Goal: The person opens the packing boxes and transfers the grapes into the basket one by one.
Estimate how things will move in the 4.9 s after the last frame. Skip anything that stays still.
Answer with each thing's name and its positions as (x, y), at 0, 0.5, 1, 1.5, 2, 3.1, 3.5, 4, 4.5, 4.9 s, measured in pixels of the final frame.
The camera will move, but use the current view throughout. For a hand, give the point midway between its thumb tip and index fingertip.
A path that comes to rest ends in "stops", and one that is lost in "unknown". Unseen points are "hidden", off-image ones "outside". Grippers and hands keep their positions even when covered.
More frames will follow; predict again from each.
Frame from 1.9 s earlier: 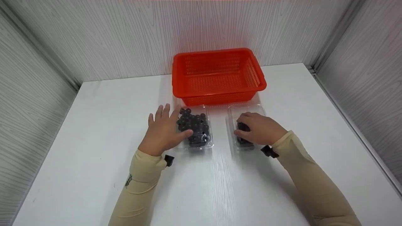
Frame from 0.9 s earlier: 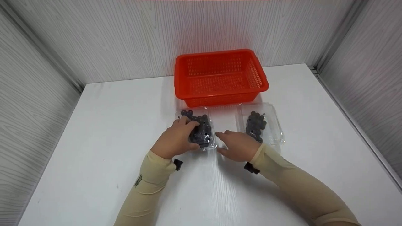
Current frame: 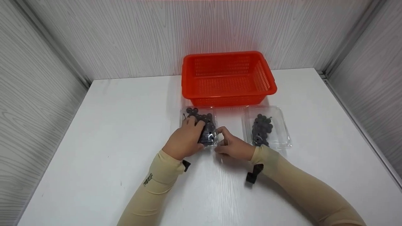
left hand: (200, 133) (201, 133) (201, 134) (201, 134) (211, 132) (211, 132) (212, 132) (212, 132) (209, 134) (211, 135)

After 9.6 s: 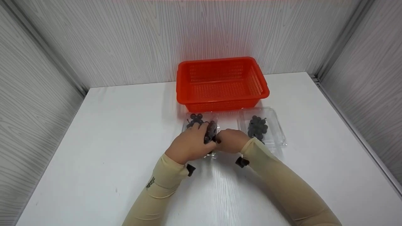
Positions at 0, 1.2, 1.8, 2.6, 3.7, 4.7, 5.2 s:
clear plastic clamshell box: (200, 134) (201, 134) (201, 134) (202, 132) (197, 134) (190, 133) (188, 134)
left hand: (210, 133) (212, 135) (212, 133) (211, 122) (176, 114) (149, 120) (154, 126)
right hand: (213, 147) (217, 144) (215, 144) (220, 143) stops

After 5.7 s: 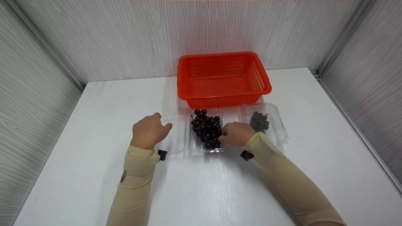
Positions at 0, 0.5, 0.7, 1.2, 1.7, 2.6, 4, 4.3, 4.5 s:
left hand: (162, 119) (176, 123) (181, 126) (187, 130) (187, 130) (190, 136) (190, 134) stops
right hand: (223, 137) (222, 131) (217, 123) (212, 119) (206, 121) (205, 121) stops

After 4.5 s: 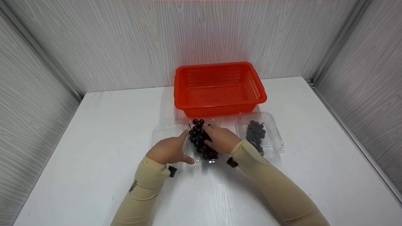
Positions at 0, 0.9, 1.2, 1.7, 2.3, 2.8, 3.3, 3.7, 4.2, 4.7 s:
large bunch of dark grapes: (202, 139) (202, 138) (199, 136) (202, 130) (205, 117) (208, 112) (212, 107) (214, 108) (218, 104) (220, 98)
left hand: (189, 142) (187, 143) (188, 140) (188, 141) (188, 141) (189, 147) (188, 147) (187, 147) (184, 149) (182, 148)
right hand: (201, 133) (203, 133) (201, 130) (203, 121) (208, 110) (214, 108) (216, 103) (218, 101) (222, 96) (224, 88)

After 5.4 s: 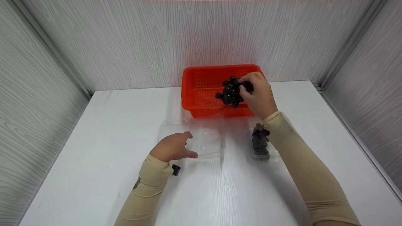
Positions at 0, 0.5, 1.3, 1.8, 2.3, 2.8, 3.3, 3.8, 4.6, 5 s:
large bunch of dark grapes: (234, 92) (235, 89) (228, 93) (225, 93) (225, 94) (225, 94) (212, 98) stops
left hand: (192, 144) (191, 143) (191, 142) (190, 142) (188, 142) (189, 143) (188, 143) (191, 143) (197, 144) (202, 148)
right hand: (237, 81) (240, 77) (230, 82) (227, 82) (227, 84) (227, 84) (229, 86) (234, 101) (236, 112) (237, 119)

